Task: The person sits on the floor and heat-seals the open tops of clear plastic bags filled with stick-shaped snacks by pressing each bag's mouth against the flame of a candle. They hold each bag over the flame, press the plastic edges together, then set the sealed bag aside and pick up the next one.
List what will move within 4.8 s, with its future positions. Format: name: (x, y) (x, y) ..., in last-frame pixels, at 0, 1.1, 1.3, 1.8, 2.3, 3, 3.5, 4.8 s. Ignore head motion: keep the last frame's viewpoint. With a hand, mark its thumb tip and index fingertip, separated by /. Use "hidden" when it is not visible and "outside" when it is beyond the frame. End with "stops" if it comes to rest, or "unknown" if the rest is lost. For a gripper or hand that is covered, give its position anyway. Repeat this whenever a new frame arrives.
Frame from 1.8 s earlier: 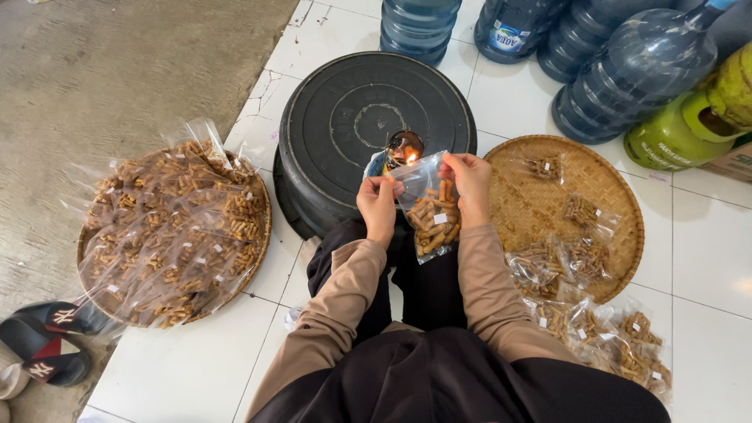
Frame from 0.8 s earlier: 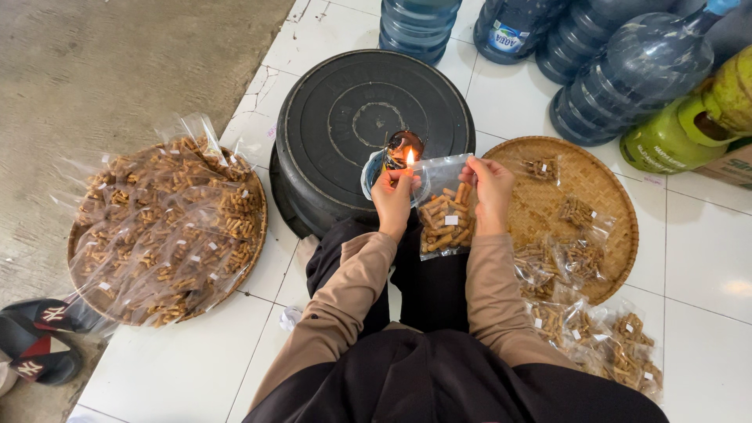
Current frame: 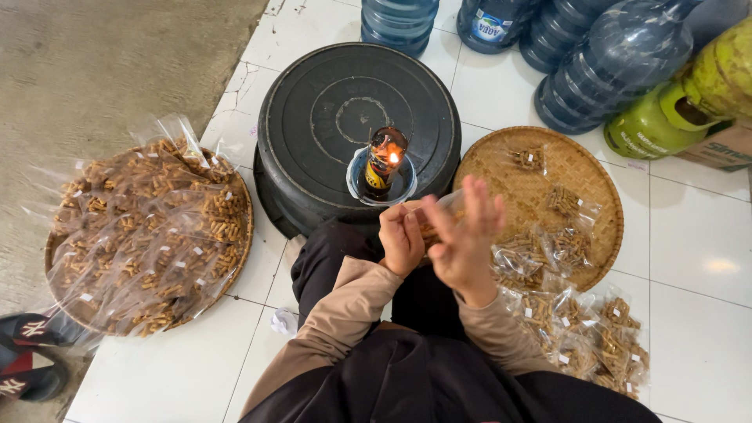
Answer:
clear bag of stick snacks: (432, 223) (429, 245) (430, 247) (439, 259) (470, 277) (452, 264) (445, 263) (491, 218)
left hand: (409, 214)/(406, 208) (410, 211)/(418, 209) (389, 211)/(409, 196) (438, 225)/(436, 215) (472, 247)/(468, 229) (446, 242)/(438, 220) (435, 231)/(434, 219) (489, 305)/(483, 295)
right hand: (435, 246)/(428, 196) (458, 204)/(438, 204) (457, 205)/(439, 201) (444, 225)/(449, 218) (483, 242)/(492, 221) (467, 241)/(481, 226) (470, 225)/(470, 218) (500, 172)/(499, 177)

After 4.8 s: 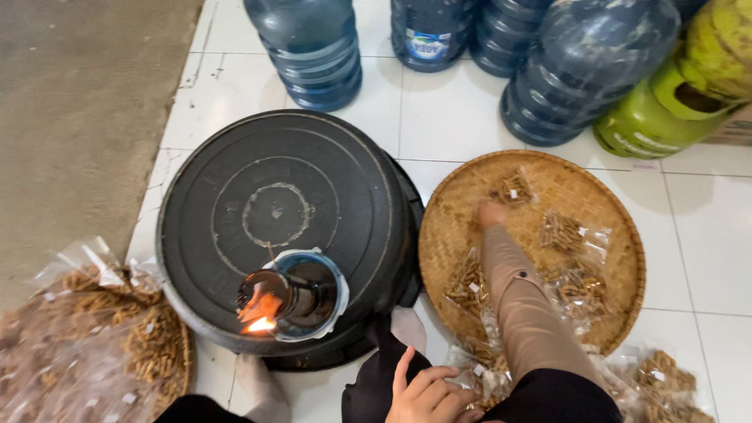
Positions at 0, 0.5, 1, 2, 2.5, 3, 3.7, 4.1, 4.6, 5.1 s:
clear bag of stick snacks: (510, 189) (471, 234) (378, 349) (353, 359) (346, 370) (343, 361) (329, 368) (340, 350) (351, 356) (350, 365)
left hand: (480, 410)/(469, 398) (460, 368)/(431, 325) (321, 316)/(368, 282) (312, 380)/(307, 342) (328, 355)/(304, 334) (279, 346)/(273, 341) (280, 367)/(270, 358) (289, 324)/(299, 314) (324, 310)/(326, 310) (318, 316)/(322, 313)
right hand: (481, 198)/(482, 202) (500, 234)/(506, 231) (363, 384)/(361, 391) (352, 341)/(335, 291) (350, 382)/(340, 323) (364, 311)/(354, 300) (351, 324)/(341, 322) (350, 302)/(351, 299) (348, 303)/(349, 299) (331, 311)/(338, 309)

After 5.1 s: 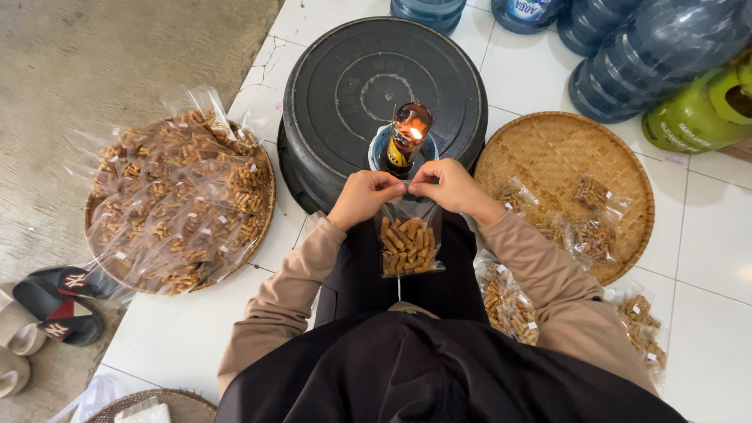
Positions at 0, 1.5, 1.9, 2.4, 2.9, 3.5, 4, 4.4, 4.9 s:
clear bag of stick snacks: (409, 239) (440, 229) (434, 222) (427, 219) (427, 216) (427, 213) (429, 210) stops
left hand: (401, 188)/(402, 190) (420, 181)/(420, 182) (408, 176)/(411, 176) (399, 172)/(402, 172) (400, 166)/(402, 167) (404, 164)/(401, 162) stops
right hand: (411, 189)/(415, 190) (433, 173)/(432, 171) (431, 157)/(426, 159) (427, 154)/(424, 157) (428, 151)/(426, 157) (432, 147)/(430, 153) (438, 145)/(435, 149) (440, 144)/(438, 147) (443, 141)/(440, 145)

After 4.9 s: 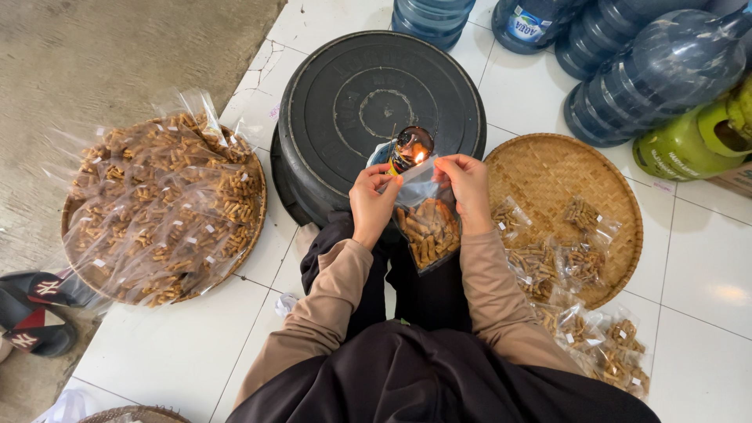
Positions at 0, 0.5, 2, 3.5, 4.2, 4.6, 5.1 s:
clear bag of stick snacks: (428, 224) (429, 222) (436, 218) (443, 216) (445, 215) stops
left hand: (399, 179)/(395, 177) (399, 178)/(396, 177) (403, 176)/(400, 174) (406, 177)/(403, 175) (408, 178)/(408, 178) stops
right hand: (441, 160)/(438, 163) (444, 159)/(442, 162) (455, 156)/(453, 159) (464, 153)/(461, 157) (469, 154)/(466, 156) (473, 153)/(471, 156) (478, 152)/(476, 155)

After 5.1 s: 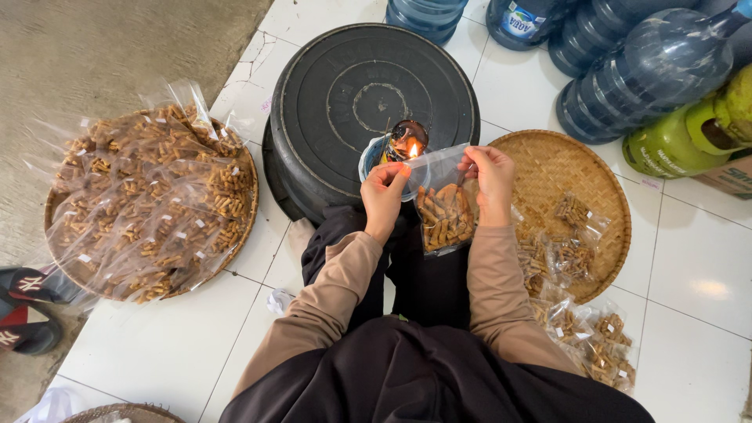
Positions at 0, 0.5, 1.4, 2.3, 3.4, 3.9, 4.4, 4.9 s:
clear bag of stick snacks: (444, 209) (447, 209) (449, 208) (450, 209) (440, 203) (431, 202) (421, 203) (415, 207)
left hand: (406, 171)/(405, 171) (411, 169)/(409, 168) (414, 167)/(411, 168) (416, 166)/(414, 167) (400, 165)/(401, 166) (388, 167)/(389, 164) (376, 173)/(379, 171) (366, 182)/(368, 185)
right hand: (471, 148)/(469, 151) (477, 148)/(474, 151) (481, 149)/(478, 152) (483, 150)/(481, 153) (466, 142)/(463, 146) (452, 140)/(449, 143) (437, 139)/(435, 144) (425, 143)/(424, 149)

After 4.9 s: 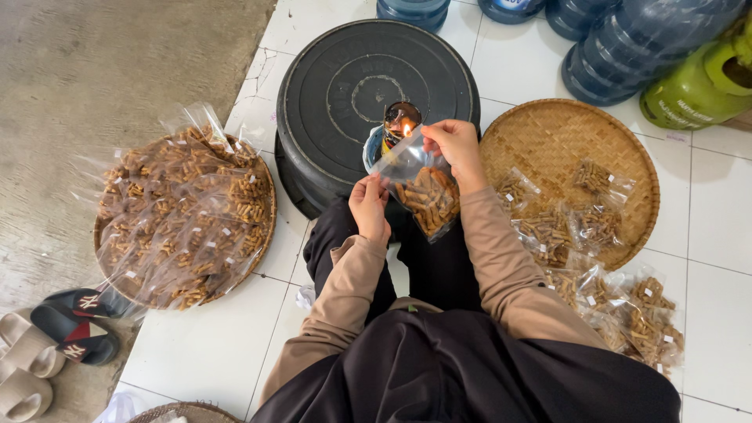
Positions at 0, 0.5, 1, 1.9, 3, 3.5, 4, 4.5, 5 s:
clear bag of stick snacks: (424, 192) (424, 196) (414, 209) (405, 217) (486, 284) hidden hidden hidden hidden
clear bag of stick snacks: hidden hidden hidden hidden hidden hidden (249, 213) (233, 214) (398, 208)
left hand: (374, 174)/(377, 177) (371, 186)/(375, 188) (365, 201)/(366, 196) (374, 214)/(370, 213) (433, 241)/(446, 238) (264, 228)/(244, 226) (228, 208)/(213, 205) (210, 214)/(201, 213) (371, 144)/(344, 114)
right hand: (426, 127)/(426, 133) (418, 133)/(419, 138) (428, 155)/(425, 156) (438, 213)/(438, 165) (544, 250)/(523, 252) (575, 258)/(570, 264) (608, 234)/(623, 229) (475, 173)/(481, 157) (402, 162)/(363, 175)

